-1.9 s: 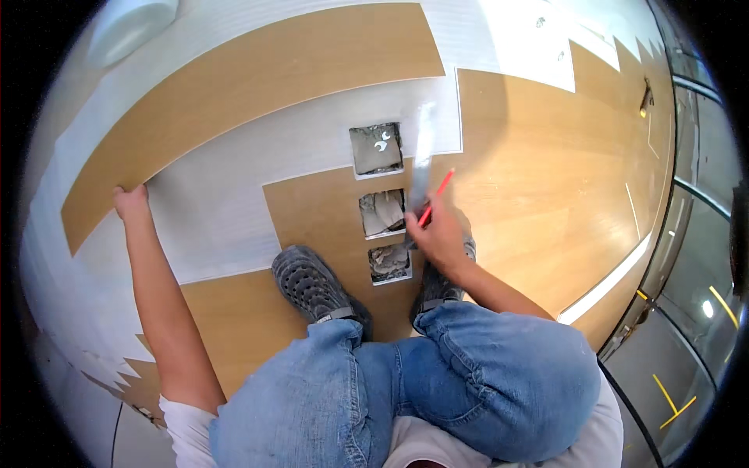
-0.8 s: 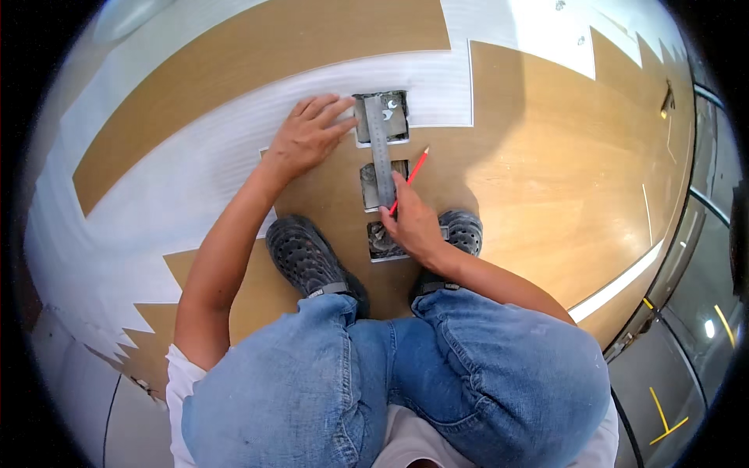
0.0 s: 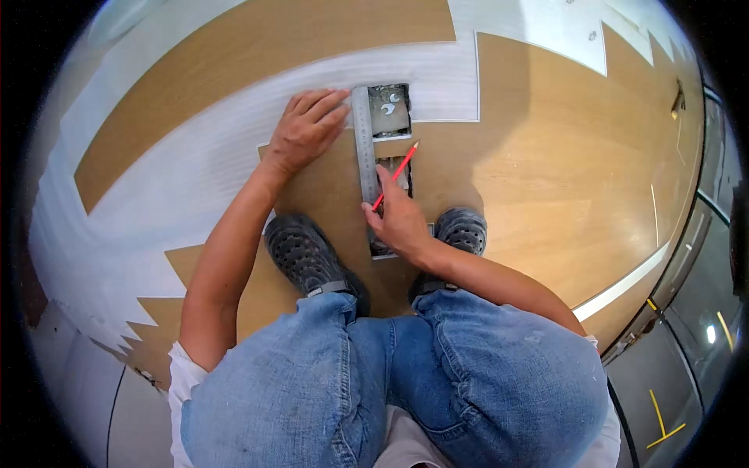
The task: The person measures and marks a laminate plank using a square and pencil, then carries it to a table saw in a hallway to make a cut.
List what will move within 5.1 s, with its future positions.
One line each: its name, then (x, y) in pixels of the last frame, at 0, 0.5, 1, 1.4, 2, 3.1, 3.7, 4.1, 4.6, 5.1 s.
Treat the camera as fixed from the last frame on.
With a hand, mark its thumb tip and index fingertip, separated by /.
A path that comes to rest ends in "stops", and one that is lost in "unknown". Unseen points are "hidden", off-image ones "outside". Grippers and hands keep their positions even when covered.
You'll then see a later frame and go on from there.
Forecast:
steel try square: (366, 154) (366, 154) (366, 154) (369, 155) (369, 155) (414, 150) (410, 150) stops
red pencil: (396, 175) (392, 174) (393, 172) (395, 174) (395, 174) (441, 166) (435, 167) (435, 168) (434, 168) (429, 168)
left hand: (337, 123)/(345, 111) (337, 120)/(341, 113) (335, 120)/(341, 110) (338, 121)/(346, 108) (340, 120)/(348, 107) (365, 105)/(387, 83) (361, 102)/(394, 87) stops
right hand: (368, 207)/(382, 167) (365, 206)/(382, 164) (366, 205)/(381, 163) (368, 203)/(382, 162) (367, 205)/(382, 165) (417, 202)/(431, 158) (411, 199)/(427, 156) (406, 200)/(426, 158) (405, 200)/(426, 157) (400, 200)/(421, 157)

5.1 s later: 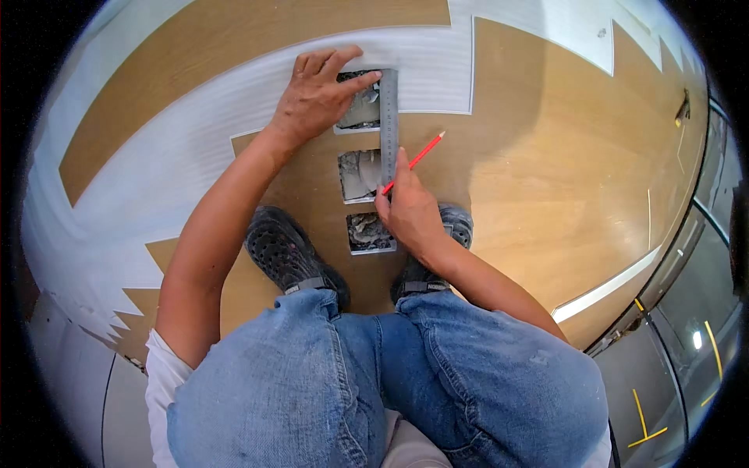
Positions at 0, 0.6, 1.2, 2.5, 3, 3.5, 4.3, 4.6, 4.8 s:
steel try square: (390, 140) (391, 140) (390, 139) (390, 135) (394, 135) (382, 136) (363, 70) stops
red pencil: (414, 161) (414, 160) (413, 161) (413, 156) (421, 159) (420, 167) (394, 80) stops
left hand: (343, 90)/(378, 76) (344, 89)/(379, 77) (345, 90)/(380, 77) (348, 88)/(376, 78) (335, 80)/(356, 62) (329, 69)/(339, 52) (333, 67)/(366, 52) stops
right hand: (382, 193)/(406, 149) (383, 193)/(406, 145) (383, 193)/(407, 145) (383, 191)/(406, 143) (387, 189)/(410, 142) (389, 203)/(400, 153) (362, 118)/(376, 72) stops

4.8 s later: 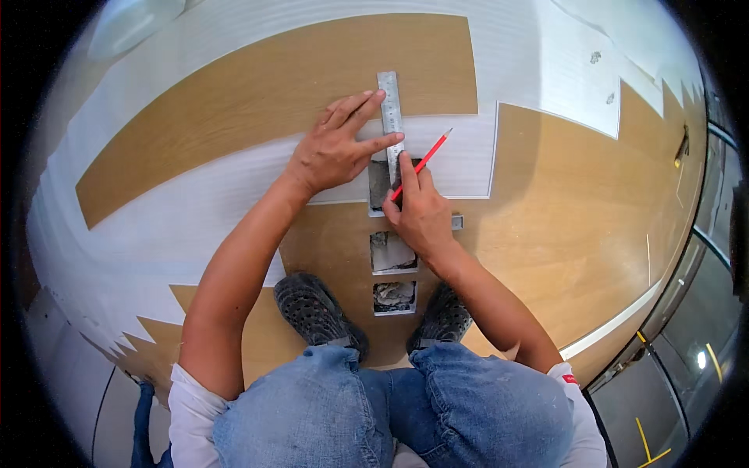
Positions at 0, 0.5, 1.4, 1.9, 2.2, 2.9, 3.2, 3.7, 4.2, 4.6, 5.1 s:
steel try square: (394, 151) (394, 152) (397, 171) (399, 171) (400, 171) (398, 162) (373, 174) (357, 172) stops
red pencil: (423, 163) (422, 164) (444, 89) (434, 73) (432, 69) (433, 142) (403, 143) (385, 144) stops
left hand: (368, 146)/(400, 136) (367, 147)/(399, 137) (369, 149)/(402, 138) (370, 151)/(402, 137) (369, 152)/(403, 137) (371, 146)/(403, 134) (341, 149)/(366, 128) (339, 158)/(361, 134) stops
right hand: (391, 196)/(407, 153) (392, 197)/(408, 154) (442, 89)/(434, 80) (425, 67)/(421, 70) (419, 65)/(417, 71) (395, 180)/(411, 152) (372, 189)/(389, 152) (354, 189)/(371, 153) stops

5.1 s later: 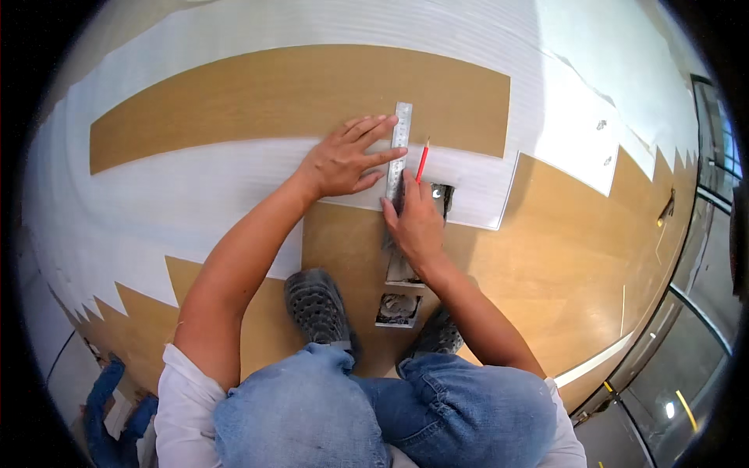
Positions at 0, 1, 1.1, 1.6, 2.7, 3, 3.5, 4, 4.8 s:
steel try square: (394, 184) (394, 191) (396, 192) (394, 183) (445, 121) stops
red pencil: (423, 163) (431, 105) (433, 106) (417, 188) (479, 107) stops
left hand: (379, 170)/(406, 149) (378, 170)/(405, 150) (379, 170)/(407, 150) (374, 168)/(403, 149) (409, 148)/(415, 121) (411, 153)/(418, 123) unknown
right hand: (391, 201)/(412, 170) (433, 100)/(427, 103) (426, 103)/(420, 105) (387, 207)/(400, 182) (471, 137)/(474, 122) (472, 134)/(474, 120) stops

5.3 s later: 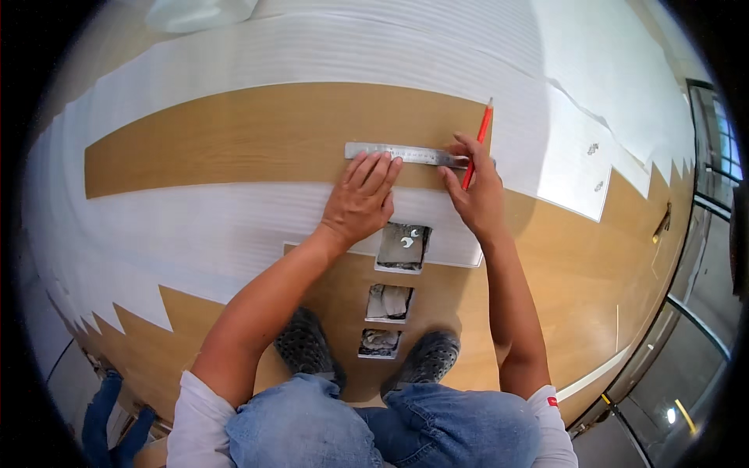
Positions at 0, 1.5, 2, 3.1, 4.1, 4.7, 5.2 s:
long wood-look laminate plank: (286, 132) (286, 132) (286, 132) (268, 120) hidden hidden hidden
steel try square: (421, 156) (424, 156) (456, 175) (530, 157) hidden hidden hidden
red pencil: (479, 143) (456, 145) (501, 209) hidden hidden hidden hidden
left hand: (387, 192)/(399, 161) (388, 192)/(397, 163) (356, 202)/(365, 184) (277, 162)/(284, 163) outside unknown
right hand: (445, 169)/(459, 135) (459, 147)/(451, 143) (497, 209)/(508, 206) (509, 158)/(501, 158) unknown

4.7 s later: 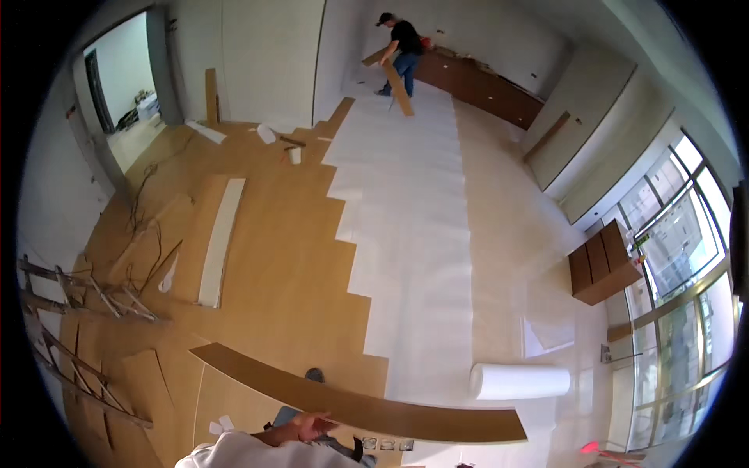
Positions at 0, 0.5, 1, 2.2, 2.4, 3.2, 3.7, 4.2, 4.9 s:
long wood-look laminate plank: (345, 408) (276, 288) (232, 207) (209, 112) (207, 116) (165, 110) (143, 103) (122, 109) (110, 103)
steel try square: hidden (418, 405) (376, 272) hidden hidden (241, 100) (204, 107) (169, 102) hidden
red pencil: hidden (423, 394) (379, 261) hidden hidden (243, 97) (206, 105) (169, 100) (169, 103)
left hand: (328, 410)/(334, 414) (253, 317)/(258, 314) (216, 256)/(218, 255) (208, 124)/(208, 126) (211, 120)/(210, 123) (166, 127)/(166, 129) (142, 121)/(142, 122) (124, 126)/(124, 125) (114, 117)/(115, 118)
right hand: (463, 465)/(457, 464) (413, 395)/(410, 400) (371, 268)/(373, 271) (234, 109)/(235, 113) (236, 101)/(236, 104) (237, 101)/(238, 102) (201, 109)/(202, 110) (167, 101)/(168, 103) (167, 104)/(167, 104)

